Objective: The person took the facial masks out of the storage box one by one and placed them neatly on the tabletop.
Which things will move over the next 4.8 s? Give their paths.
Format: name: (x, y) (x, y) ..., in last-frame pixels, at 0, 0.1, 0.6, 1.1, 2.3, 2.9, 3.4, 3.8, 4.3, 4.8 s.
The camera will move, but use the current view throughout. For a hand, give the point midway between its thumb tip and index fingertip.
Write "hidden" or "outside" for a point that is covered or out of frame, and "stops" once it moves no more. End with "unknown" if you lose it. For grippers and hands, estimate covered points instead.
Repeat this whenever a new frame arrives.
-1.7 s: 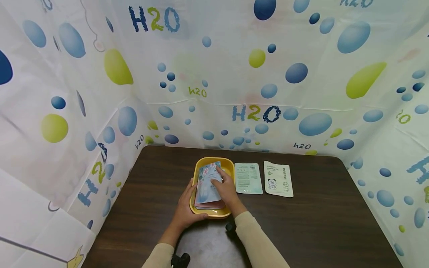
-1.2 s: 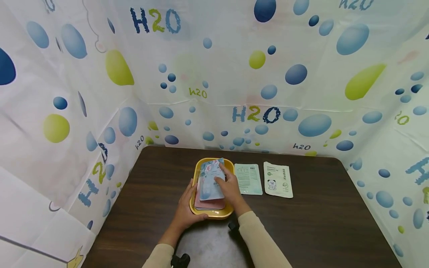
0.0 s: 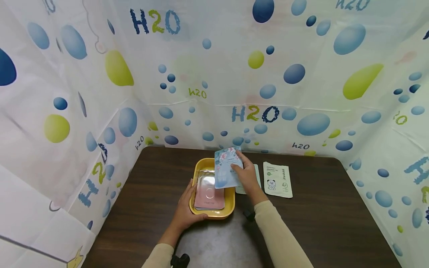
light blue floral facial mask packet: (227, 167) (230, 167) (243, 161) (254, 158) (286, 158) (301, 165) (306, 182) stops
right hand: (229, 157) (232, 156) (246, 153) (259, 152) (292, 153) (307, 161) (311, 176) (313, 183) (308, 186) (299, 187)

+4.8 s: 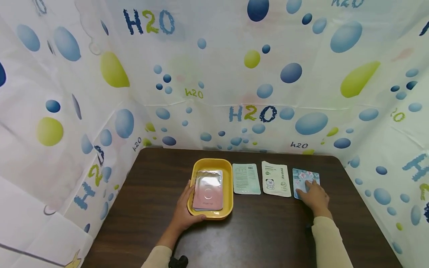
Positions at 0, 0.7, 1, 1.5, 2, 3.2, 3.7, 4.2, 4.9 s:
right hand: (297, 186) (297, 185) (297, 185) (301, 182) (304, 177) (277, 150) (255, 150) (238, 154) (220, 164)

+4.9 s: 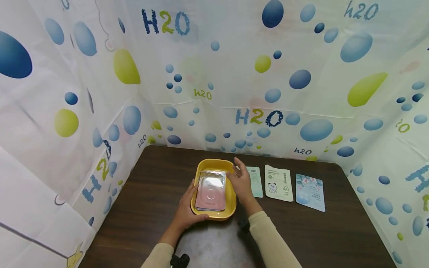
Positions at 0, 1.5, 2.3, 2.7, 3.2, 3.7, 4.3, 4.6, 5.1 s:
pink and silver facial mask packet: (211, 191) (211, 190) (210, 192) (210, 193) (212, 190) (217, 186) (232, 180) (240, 183) (250, 190)
right hand: (226, 165) (214, 178) (210, 176) (207, 176) (212, 172) (219, 167) (235, 162) (241, 164) (248, 171)

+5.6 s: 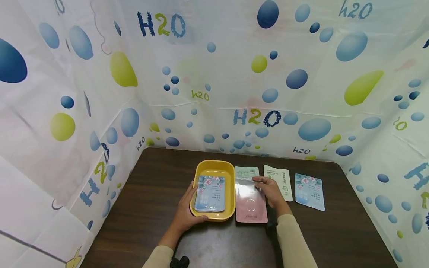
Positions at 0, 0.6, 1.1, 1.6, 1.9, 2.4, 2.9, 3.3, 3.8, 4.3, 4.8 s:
pink and silver facial mask packet: (251, 201) (248, 209) (251, 215) (252, 217) (252, 219) (247, 221) stops
right hand: (248, 181) (246, 192) (249, 197) (255, 196) (256, 195) (258, 189) (265, 181) (270, 174) (270, 165) (263, 158) (246, 155)

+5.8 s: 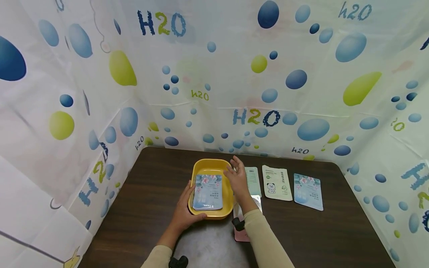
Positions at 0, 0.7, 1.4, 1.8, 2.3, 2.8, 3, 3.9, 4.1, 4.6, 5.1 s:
light blue floral facial mask packet: (208, 192) (208, 192) (208, 191) (206, 191) (207, 193) (208, 195) (209, 196) (215, 194) (216, 192) (220, 187) (226, 182)
right hand: (224, 163) (215, 173) (214, 174) (210, 176) (208, 177) (205, 178) (205, 177) (208, 175) (211, 174) (220, 169) (227, 165)

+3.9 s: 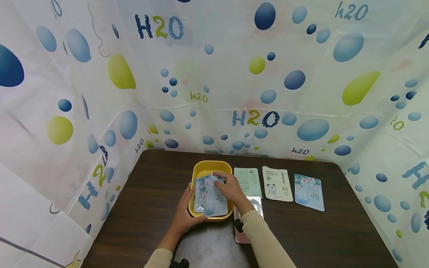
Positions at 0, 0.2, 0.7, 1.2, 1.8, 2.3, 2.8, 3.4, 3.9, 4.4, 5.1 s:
light blue floral facial mask packet: (214, 196) (216, 193) (220, 188) (226, 184) (235, 175) (245, 166) (261, 169) (274, 176) (278, 190) (279, 209) (284, 222)
right hand: (208, 177) (210, 175) (220, 170) (227, 166) (238, 158) (248, 151) (263, 151) (275, 158) (276, 173) (275, 190) (280, 206)

